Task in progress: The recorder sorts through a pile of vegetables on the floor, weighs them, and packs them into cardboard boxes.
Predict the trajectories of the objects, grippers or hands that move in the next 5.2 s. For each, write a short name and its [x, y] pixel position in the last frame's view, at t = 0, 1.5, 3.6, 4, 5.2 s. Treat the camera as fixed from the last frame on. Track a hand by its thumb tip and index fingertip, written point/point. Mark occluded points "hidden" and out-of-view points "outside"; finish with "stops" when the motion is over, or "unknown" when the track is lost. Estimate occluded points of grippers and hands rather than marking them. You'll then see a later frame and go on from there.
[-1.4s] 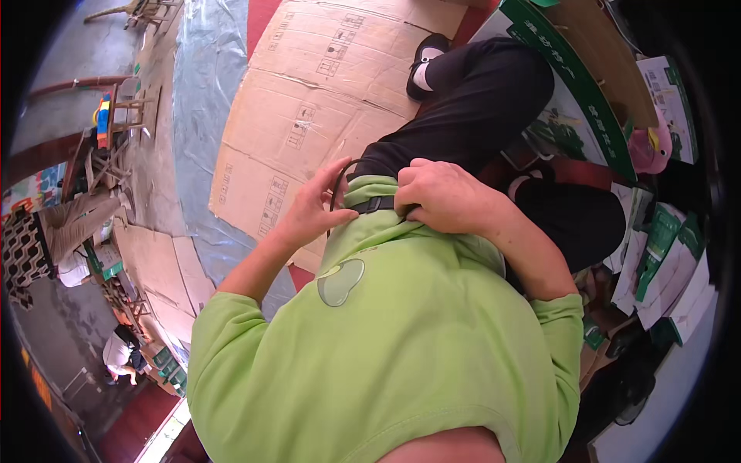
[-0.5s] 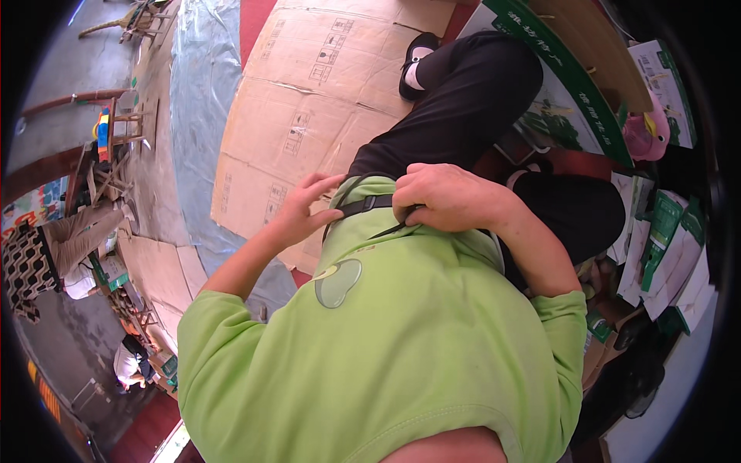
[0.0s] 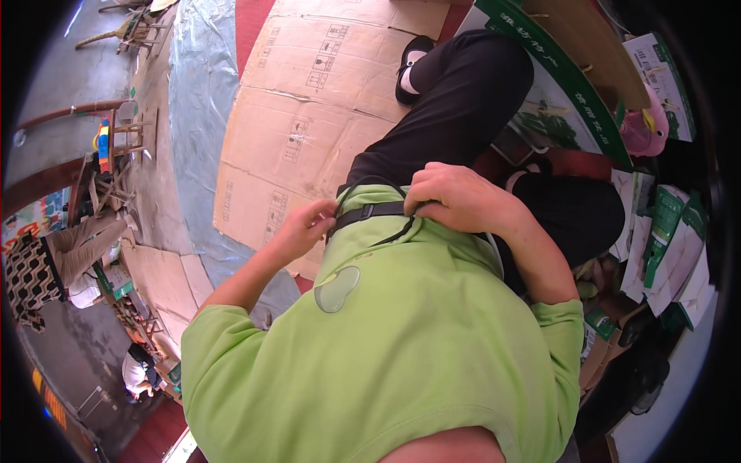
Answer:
right hand: [423, 214]/[416, 212] [424, 223]/[418, 220] [637, 231]/[639, 223] [627, 240]/[630, 232] [561, 240]/[562, 238]

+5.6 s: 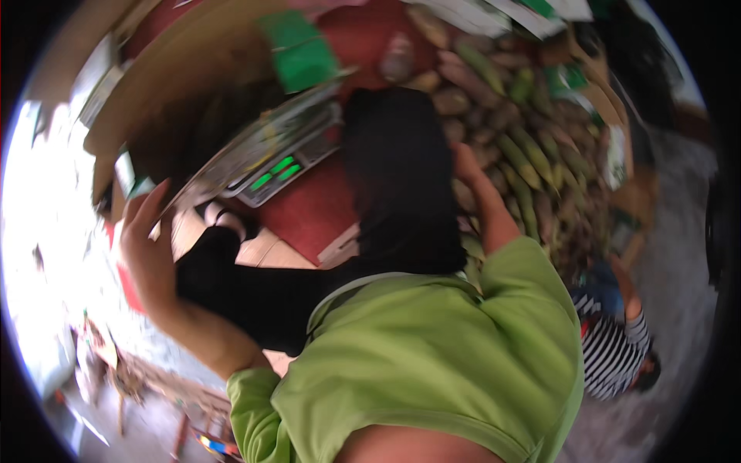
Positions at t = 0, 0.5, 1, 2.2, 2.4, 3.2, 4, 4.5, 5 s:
long green radish: [472, 183] [472, 183] hidden outside [192, 30] hidden hidden hidden [260, 101]
left hand: [167, 209]/[165, 181] [117, 211]/[118, 192] [114, 203]/[117, 189] [195, 221]/[180, 207] [194, 217]/[180, 203] [183, 219]/[175, 207] [87, 216]/[95, 201] [79, 230]/[83, 217] [87, 225]/[99, 203]
right hand: [440, 158]/[437, 149] [429, 211]/[429, 212] [473, 169]/[490, 164] outside outside [239, 119]/[238, 104] [470, 171]/[472, 170] [546, 188]/[538, 186] [561, 178]/[556, 176]

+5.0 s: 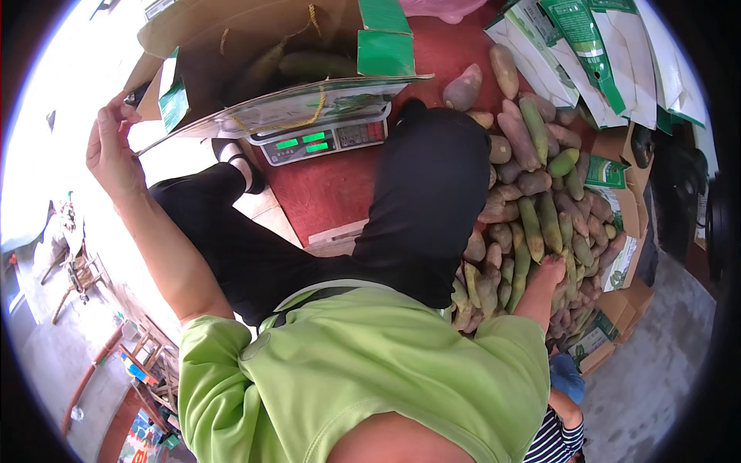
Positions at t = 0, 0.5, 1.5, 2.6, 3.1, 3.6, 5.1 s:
green and white cardboard radish box: [284, 69] [273, 61] [269, 59] [280, 69] [280, 69] [280, 69] [195, 75]
green radish: [551, 222] [561, 198] [253, 36] [256, 80] [256, 80] [256, 80] hidden
left hand: [101, 114]/[122, 98] [178, 147]/[178, 140] [176, 150]/[181, 142] [151, 120]/[156, 109] [135, 105]/[141, 93] [116, 101]/[127, 98] [134, 119]/[166, 115]
right hand: [563, 257]/[559, 253] [598, 204]/[599, 203] outside [507, 55]/[500, 50] [469, 204]/[467, 198] [488, 113]/[482, 109] outside

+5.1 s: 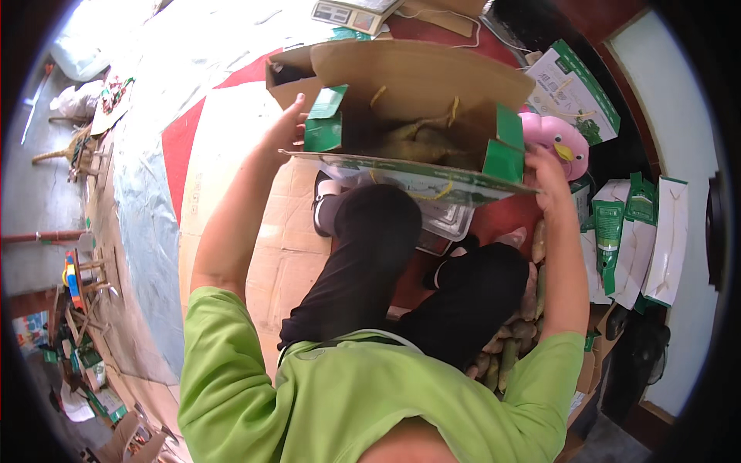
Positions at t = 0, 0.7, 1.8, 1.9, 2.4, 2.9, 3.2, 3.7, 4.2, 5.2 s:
green and white cardboard radish box: [411, 133] [205, 237] [262, 331] stops
green and white cardboard radish box: [667, 241] [667, 241] [667, 241] [667, 241] [667, 241] [667, 241] [664, 245] [663, 243] [670, 246] [487, 108]
left hand: [301, 96]/[320, 118] [135, 252]/[159, 254] [149, 238]/[158, 235] [148, 222]/[157, 217] [250, 140]/[256, 127] [434, 168]/[451, 162] [457, 167]/[471, 163] [474, 175]/[487, 170] [472, 170]/[483, 164] [345, 82]/[363, 77]
right hand: [523, 160]/[515, 140] [286, 204]/[286, 190] [334, 165]/[326, 147] [440, 143]/[436, 127] [624, 279]/[618, 275] [663, 317]/[646, 313] [673, 311]/[655, 303] [669, 302]/[656, 291] [658, 319]/[655, 302] [588, 229]/[590, 186]

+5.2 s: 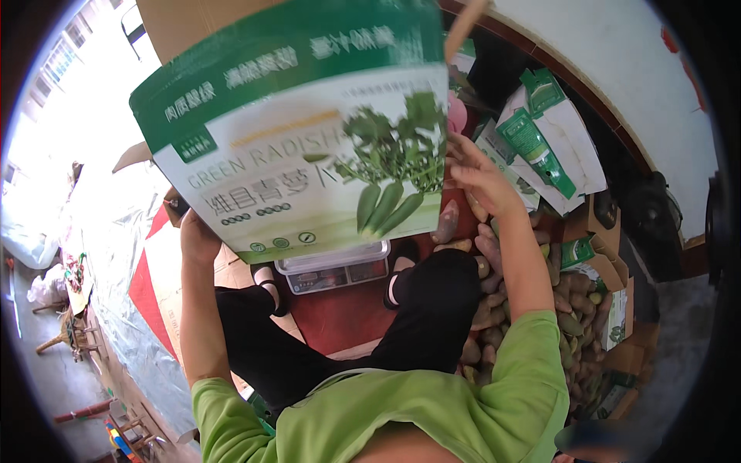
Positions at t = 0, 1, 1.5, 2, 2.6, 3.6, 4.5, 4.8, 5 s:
green and white cardboard radish box: [307, 145] [296, 212] [299, 206] [293, 195] [289, 189] [307, 205] [293, 196] [288, 196] [288, 192]
left hand: [201, 202]/[212, 188] [214, 245]/[217, 236] [148, 235]/[145, 230] [243, 222]/[245, 201] [249, 240]/[260, 224] [266, 260]/[283, 238] [260, 258]/[277, 237] [255, 254]/[269, 234] [254, 250]/[271, 229]
right hand: [454, 176]/[440, 133] [395, 218]/[389, 213] [426, 262]/[425, 251] [434, 346]/[434, 342] [488, 376]/[498, 367] [517, 274]/[543, 247] [332, 215]/[328, 200] [455, 211]/[458, 196] [491, 300]/[497, 292]

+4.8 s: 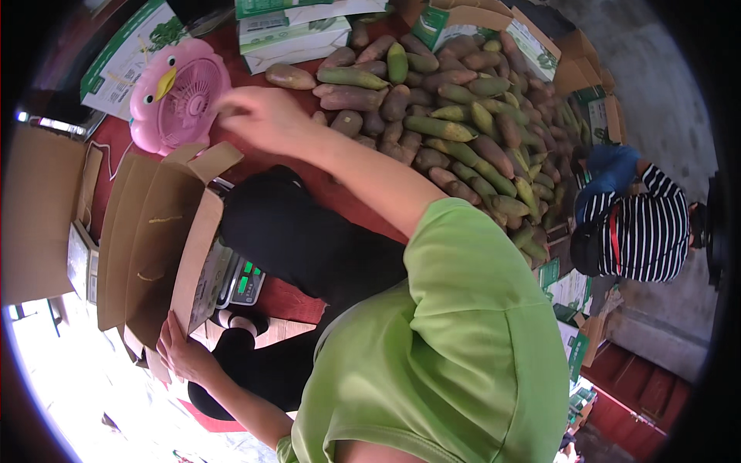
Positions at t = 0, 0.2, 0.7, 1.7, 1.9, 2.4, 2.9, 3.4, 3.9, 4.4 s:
green and white cardboard radish box: [168, 255] [165, 252] [163, 249] [178, 242] [178, 240] [166, 252] [169, 247] [164, 253] [174, 254] [182, 253]
green radish: [509, 206] [509, 206] [521, 209] [409, 114] [258, 82] [165, 237] hidden hidden hidden hidden
left hand: [179, 332]/[169, 310] [177, 330]/[166, 305] [175, 331]/[164, 308] [187, 327]/[174, 306] [187, 327]/[174, 305] [185, 332]/[173, 306] [183, 328]/[171, 306] [180, 333]/[168, 310] [191, 343]/[173, 311] [193, 335]/[174, 307]
right hand: [234, 128]/[226, 114] [386, 140]/[385, 128] [497, 209]/[496, 195] [448, 117]/[447, 84] [355, 58]/[348, 11] [162, 219]/[169, 205] [258, 113]/[255, 102] [455, 144]/[459, 130] [454, 145]/[457, 123] [452, 157]/[455, 140]

